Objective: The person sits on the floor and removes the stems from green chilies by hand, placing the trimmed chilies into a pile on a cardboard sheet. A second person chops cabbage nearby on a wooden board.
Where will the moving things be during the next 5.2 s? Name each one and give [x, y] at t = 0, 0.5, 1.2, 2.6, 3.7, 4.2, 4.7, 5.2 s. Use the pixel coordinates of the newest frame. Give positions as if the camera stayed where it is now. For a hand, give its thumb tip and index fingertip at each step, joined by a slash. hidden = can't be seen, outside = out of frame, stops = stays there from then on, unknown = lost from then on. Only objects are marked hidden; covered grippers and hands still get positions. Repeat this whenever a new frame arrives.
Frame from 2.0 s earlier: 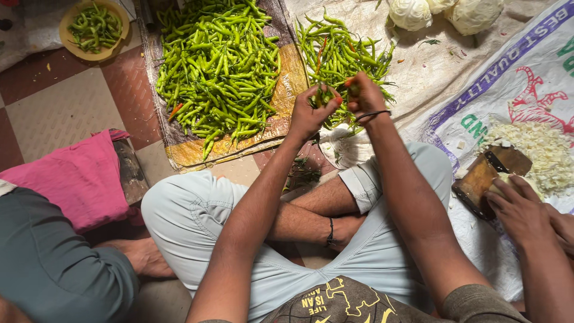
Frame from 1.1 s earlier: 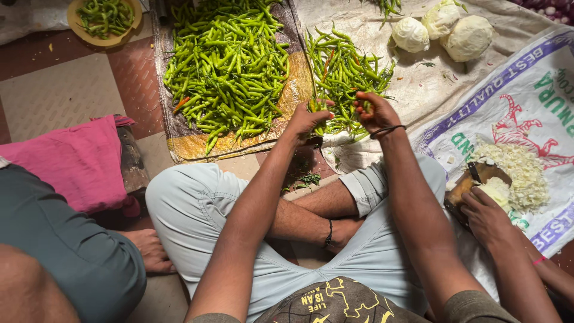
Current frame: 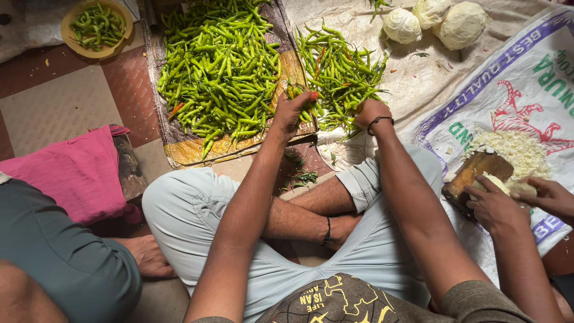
handful of green chilies: [303, 101] [312, 106] [299, 99] [332, 113] [311, 107] [308, 101] [306, 102] [322, 114]
left hand: [313, 95]/[308, 92] [322, 97]/[321, 94] [307, 86]/[305, 88] [346, 110]/[337, 108] [320, 93]/[318, 98] [320, 92]/[318, 92] [316, 90]/[315, 91] [331, 103]/[319, 100]
right hand: [352, 114]/[355, 109] [329, 109]/[326, 116] [392, 70]/[389, 80] [343, 98]/[345, 105] [328, 115]/[327, 117] [387, 75]/[378, 87] [357, 104]/[365, 100] [341, 127]/[340, 123]

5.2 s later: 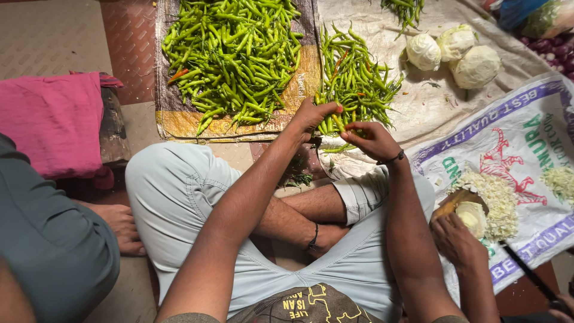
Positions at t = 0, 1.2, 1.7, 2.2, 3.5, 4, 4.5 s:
handful of green chilies: [327, 118] [321, 113] [337, 123] [322, 113] [296, 80] hidden hidden
curved green chili: hidden hidden hidden hidden [328, 107] [402, 118] [404, 111]
left hand: [340, 110]/[327, 103] [333, 103]/[325, 98] [346, 111]/[337, 110] [332, 96]/[322, 96] [314, 82]/[306, 77] [284, 59]/[272, 51] [313, 107]/[315, 87]
right hand: [345, 136]/[343, 132] [334, 152]/[339, 146] [382, 103]/[383, 103] [339, 123]/[341, 116] [327, 85]/[321, 91] [425, 83]/[410, 83] [423, 87]/[408, 90]

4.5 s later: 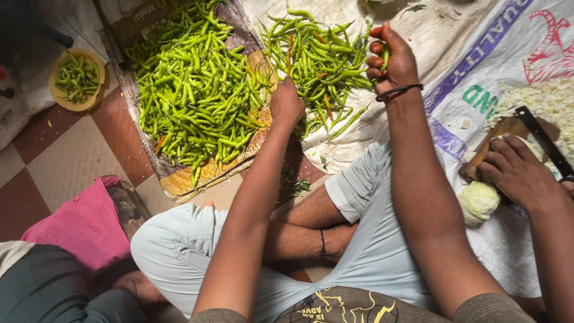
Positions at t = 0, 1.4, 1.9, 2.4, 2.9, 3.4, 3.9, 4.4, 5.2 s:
small pile of green chilies with stems: [317, 65] [339, 86] [328, 85] [328, 91] [328, 77] stops
curved green chili: [384, 59] [416, 53] [428, 56] [422, 51] [379, 70] hidden hidden hidden hidden
long green chili: hidden hidden hidden hidden hidden [280, 82] [321, 95] [301, 99] [279, 91]
left hand: [297, 98]/[289, 78] [332, 73]/[342, 57] [373, 82]/[380, 46] [324, 85]/[343, 41] [318, 90]/[310, 79] [287, 90]/[285, 86] [311, 99]/[312, 85] [321, 104]/[316, 104] [291, 80]/[287, 78]
right hand: [392, 21]/[378, 33] [435, 20]/[418, 27] [447, 24]/[432, 30] [447, 13]/[431, 20] [388, 19]/[373, 34] [297, 95]/[297, 99] [324, 72]/[322, 81] [321, 71]/[318, 71] [308, 98]/[306, 103]

